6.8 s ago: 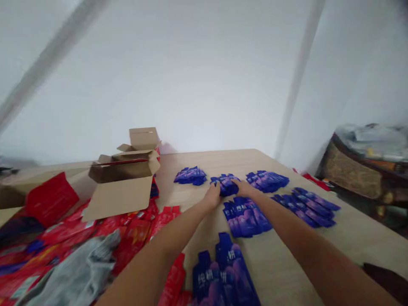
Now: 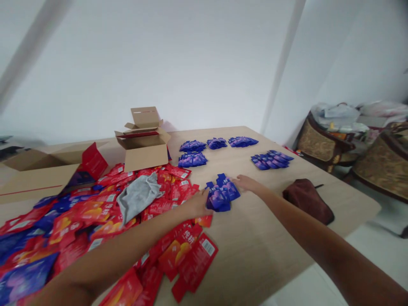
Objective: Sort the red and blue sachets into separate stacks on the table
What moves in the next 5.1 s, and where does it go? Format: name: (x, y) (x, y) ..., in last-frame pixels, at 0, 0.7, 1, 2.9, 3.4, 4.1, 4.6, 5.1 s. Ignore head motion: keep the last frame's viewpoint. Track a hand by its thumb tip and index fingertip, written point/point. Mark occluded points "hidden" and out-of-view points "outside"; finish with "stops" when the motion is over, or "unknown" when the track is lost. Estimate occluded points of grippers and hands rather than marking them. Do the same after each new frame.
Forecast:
bunch of blue sachets: (221, 193) (226, 177) (224, 181) (225, 185) (225, 185) (225, 185) (232, 187) (229, 185)
loose blue sachet: hidden hidden hidden (25, 200) (89, 185) (144, 160) (211, 190) (221, 186)
left hand: (213, 211)/(211, 188) (225, 193)/(223, 176) (217, 195)/(214, 177) (15, 205)/(4, 208) (82, 182)/(85, 187) (139, 157)/(134, 167) (210, 170)/(215, 178) (215, 173)/(226, 180)
right hand: (229, 180)/(230, 177) (229, 179)/(231, 170) (230, 179)/(231, 172) (235, 186)/(238, 180) (238, 186)/(239, 180) (238, 184)/(238, 177) (234, 196)/(232, 193) (232, 192)/(231, 184)

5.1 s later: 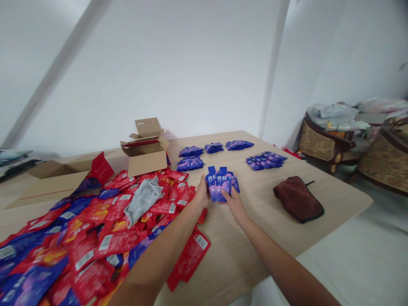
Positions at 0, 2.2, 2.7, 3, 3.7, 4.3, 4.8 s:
bunch of blue sachets: (222, 184) (223, 180) (226, 182) (229, 182) (227, 178) (227, 180) (226, 181)
left hand: (208, 174)/(218, 180) (228, 178)/(224, 176) (228, 182)/(227, 181) (230, 183)/(225, 176) (225, 181)/(222, 172) (225, 185)/(220, 171) (230, 186)/(219, 172)
right hand: (222, 189)/(222, 183) (228, 179)/(229, 175) (230, 182)/(241, 177) (232, 180)/(232, 177) (230, 180)/(233, 172) (229, 186)/(231, 172) (228, 180)/(229, 172)

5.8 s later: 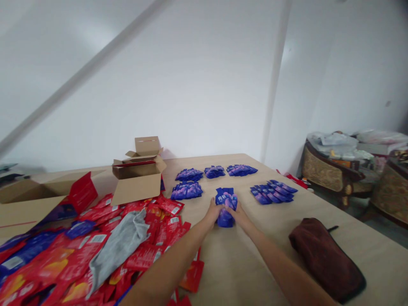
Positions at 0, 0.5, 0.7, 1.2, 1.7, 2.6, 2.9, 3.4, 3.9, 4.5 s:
bunch of blue sachets: (226, 207) (222, 191) (221, 186) (221, 188) (220, 187) (226, 188) (227, 189) (225, 187) (223, 186) (222, 186)

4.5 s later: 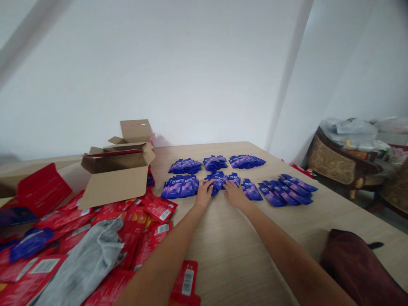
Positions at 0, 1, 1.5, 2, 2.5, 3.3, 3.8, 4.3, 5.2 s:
left hand: (211, 186)/(215, 181) (207, 184)/(211, 182) (192, 170)/(194, 168) (205, 176)/(207, 174) (226, 192)/(226, 186) (244, 199)/(245, 201) (223, 182)/(224, 182) (226, 189)/(213, 182) (230, 189)/(227, 178)
right hand: (226, 192)/(223, 184) (228, 191)/(223, 185) (220, 189)/(217, 182) (229, 190)/(229, 181) (247, 202)/(248, 195) (251, 199)/(259, 193) (229, 181)/(226, 175) (232, 181)/(237, 177) (237, 178)/(235, 173)

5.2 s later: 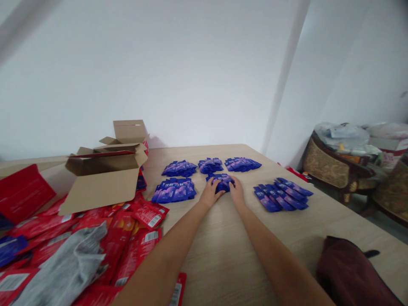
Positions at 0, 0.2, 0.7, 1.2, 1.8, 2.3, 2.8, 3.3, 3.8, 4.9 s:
left hand: (224, 193)/(221, 181) (220, 196)/(218, 180) (217, 195)/(219, 180) (223, 191)/(222, 182) (230, 189)/(231, 188) (217, 181)/(217, 177) (224, 195)/(216, 179) (225, 199)/(219, 182) (224, 198)/(216, 181) (224, 205)/(218, 186)
right hand: (232, 182)/(230, 176) (234, 183)/(230, 178) (231, 189)/(227, 180) (234, 183)/(231, 181) (238, 183)/(235, 182) (240, 175)/(241, 173) (230, 178)/(229, 177) (233, 185)/(227, 180) (234, 184)/(230, 179) (232, 187)/(237, 179)

